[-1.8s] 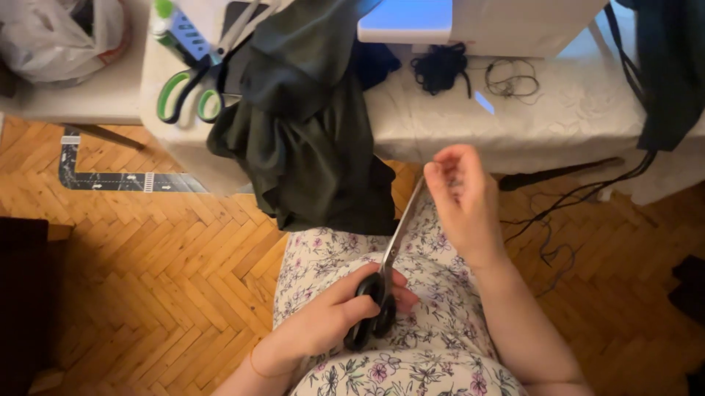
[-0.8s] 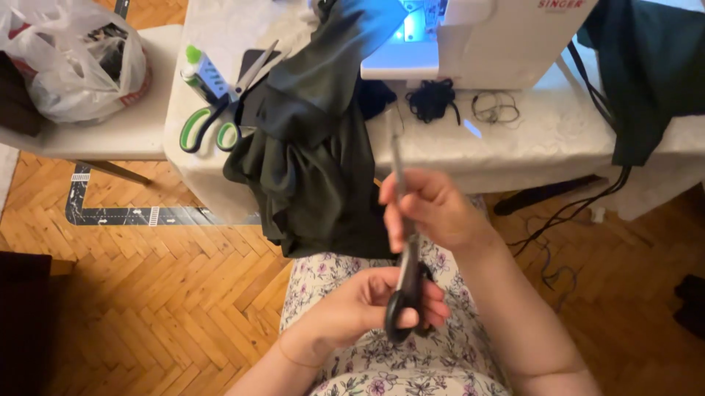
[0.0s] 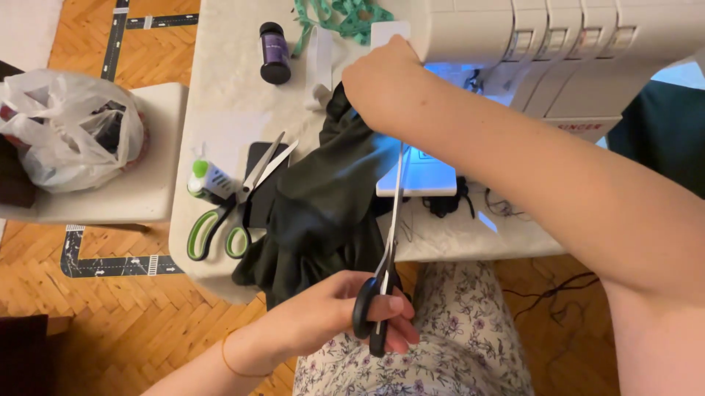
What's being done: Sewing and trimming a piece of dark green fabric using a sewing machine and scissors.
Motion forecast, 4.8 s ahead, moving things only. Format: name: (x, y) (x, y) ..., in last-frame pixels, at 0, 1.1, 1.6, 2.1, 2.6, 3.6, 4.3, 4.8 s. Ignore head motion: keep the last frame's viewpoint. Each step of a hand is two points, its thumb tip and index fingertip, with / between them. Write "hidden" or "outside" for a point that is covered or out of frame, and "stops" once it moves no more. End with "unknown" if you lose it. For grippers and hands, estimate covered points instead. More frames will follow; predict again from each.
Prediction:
large black-handled scissors: (390, 251) (420, 218) (418, 223) (446, 220) (459, 208) (451, 200) stops
dark green fabric piece: (325, 209) (332, 206) (331, 208) (323, 217) (297, 238) (185, 385) outside outside
left hand: (395, 301)/(407, 314) (431, 249)/(439, 264) (430, 264)/(434, 280) (418, 249)/(423, 233) (432, 237)/(440, 232) outside outside/(43, 389) (26, 389)/(67, 386)
right hand: (385, 105)/(377, 94) (373, 96)/(366, 92) (379, 101)/(369, 95) (348, 104)/(326, 110) (324, 145)/(310, 140) (291, 228)/(289, 225) (330, 266)/(337, 259) (398, 238)/(399, 234)

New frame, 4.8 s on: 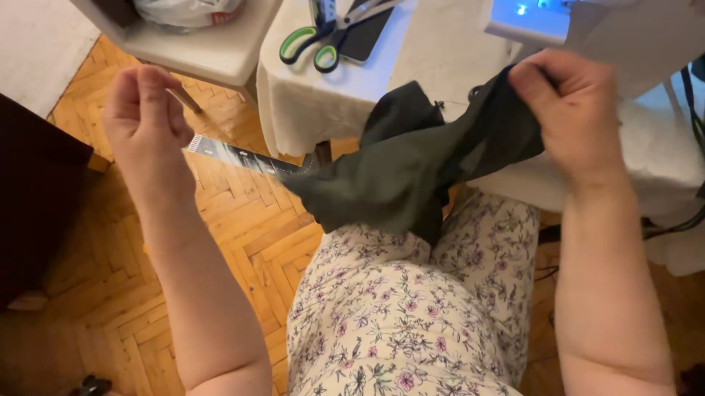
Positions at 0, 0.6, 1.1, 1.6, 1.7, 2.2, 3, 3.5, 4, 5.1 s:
dark green fabric piece: (402, 171) (435, 167) (424, 169) (419, 173) (417, 176) (405, 202) (403, 203) (400, 199) (398, 191) (392, 190)
left hand: (149, 69)/(175, 92) (392, 174)/(397, 156) (322, 135)/(325, 133) (317, 149)/(319, 143) (336, 211)/(343, 205) (349, 210)/(353, 201) (345, 209)/(341, 193) (339, 194)/(333, 193) (451, 233)/(446, 205) (433, 214)/(439, 223)
right hand: (516, 70)/(510, 79) (514, 118)/(509, 126) (555, 139)/(550, 138) (552, 149)/(542, 151) (559, 153)/(548, 160) (533, 244)/(525, 238) (537, 234)/(529, 228) (538, 222)/(533, 219) (500, 205)/(495, 210) (469, 227)/(469, 218)

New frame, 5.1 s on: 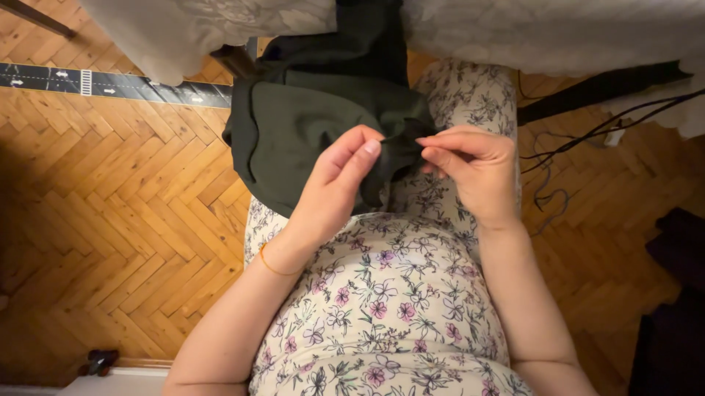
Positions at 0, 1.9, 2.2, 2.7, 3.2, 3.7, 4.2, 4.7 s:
large black-handled scissors: hidden outside (396, 35) (306, 106) (326, 109) (335, 113) (315, 95) outside
dark green fabric piece: (319, 126) (353, 149) (337, 146) (339, 155) (334, 156) (332, 160) (327, 140) (327, 140)
left hand: (375, 149)/(385, 159) outside (321, 86)/(317, 37) (214, 136)/(208, 107) (228, 135)/(225, 107) (249, 132)/(243, 99) (228, 118)/(240, 109) outside
right hand: (424, 153)/(423, 142) (440, 146)/(434, 148) (452, 141)/(445, 139) (468, 134)/(460, 140) (463, 132)/(462, 137) (446, 137)/(444, 141) (453, 113)/(450, 123) unknown

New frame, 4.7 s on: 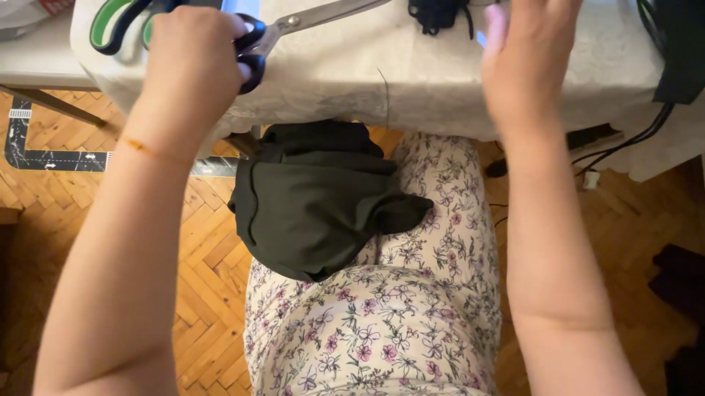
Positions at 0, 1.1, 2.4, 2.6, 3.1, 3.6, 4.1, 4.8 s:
large black-handled scissors: (286, 24) (318, 27) (276, 68) (276, 68) (281, 57) (293, 69) (365, 255) (427, 247)
dark green fabric piece: (317, 204) (317, 204) (321, 207) (326, 204) (318, 199) (333, 199) (326, 201) (324, 205)
loose dark thread strand: (387, 95) (426, 80) hidden hidden hidden hidden hidden hidden
left hand: (245, 64)/(245, 30) (279, 55)/(270, 36) (338, 202)/(350, 178) (326, 201)/(340, 177) (274, 68)/(259, 47) (259, 106)/(261, 93) (383, 313)/(365, 291) (417, 305)/(429, 306)

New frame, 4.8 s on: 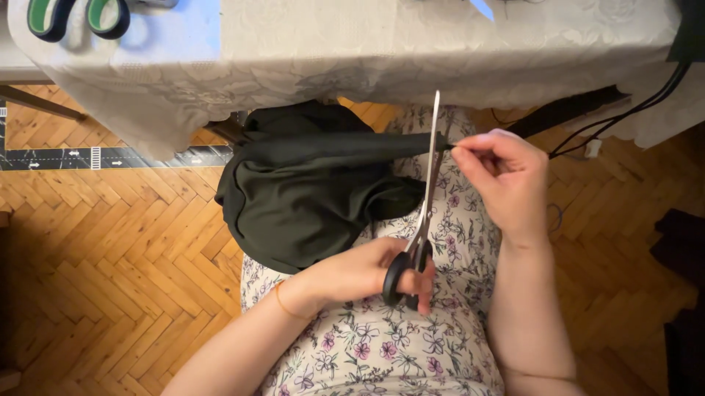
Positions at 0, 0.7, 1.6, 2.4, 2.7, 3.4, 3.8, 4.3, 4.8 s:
large black-handled scissors: (423, 225) (432, 202) (312, 99) (257, 2) (226, 42) (237, 46) (245, 49) stops
dark green fabric piece: (308, 185) (308, 182) (306, 185) (306, 185) (306, 185) (312, 187) (309, 186) (281, 192) (288, 177)
left hand: (414, 284)/(428, 285) (431, 277)/(430, 262) (340, 162)/(312, 143) (225, 55)/(213, 21) (202, 55)/(195, 29) unknown
right hand: (455, 152)/(459, 148) (451, 173)/(458, 170) (480, 32)/(488, 38) outside (473, 29)/(489, 50) (383, 153)/(384, 131) (399, 119)/(400, 118) (426, 113)/(418, 119) (391, 156)/(393, 126)

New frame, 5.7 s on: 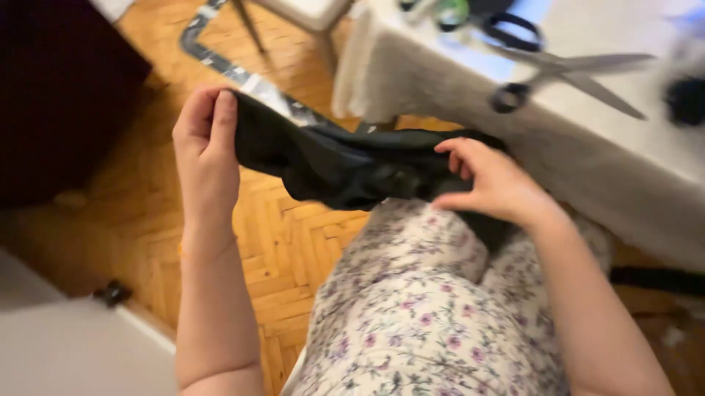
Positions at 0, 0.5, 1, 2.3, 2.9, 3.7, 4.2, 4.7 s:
dark green fabric piece: (358, 167) (271, 201) (151, 130) (220, 133) (201, 171) (280, 161) (325, 152) (266, 141)
left hand: (225, 94)/(239, 95) (80, 132)/(97, 129) outside (78, 86)/(57, 67) (155, 79)/(148, 70) (234, 122)/(239, 121) (277, 165)/(280, 153) (217, 78)/(245, 80)
right hand: (439, 193)/(443, 155) (361, 130)/(368, 129) outside (282, 83)/(268, 9) (336, 34)/(330, 50) (327, 95)/(315, 102) (376, 57)/(378, 76) (371, 80)/(385, 72)

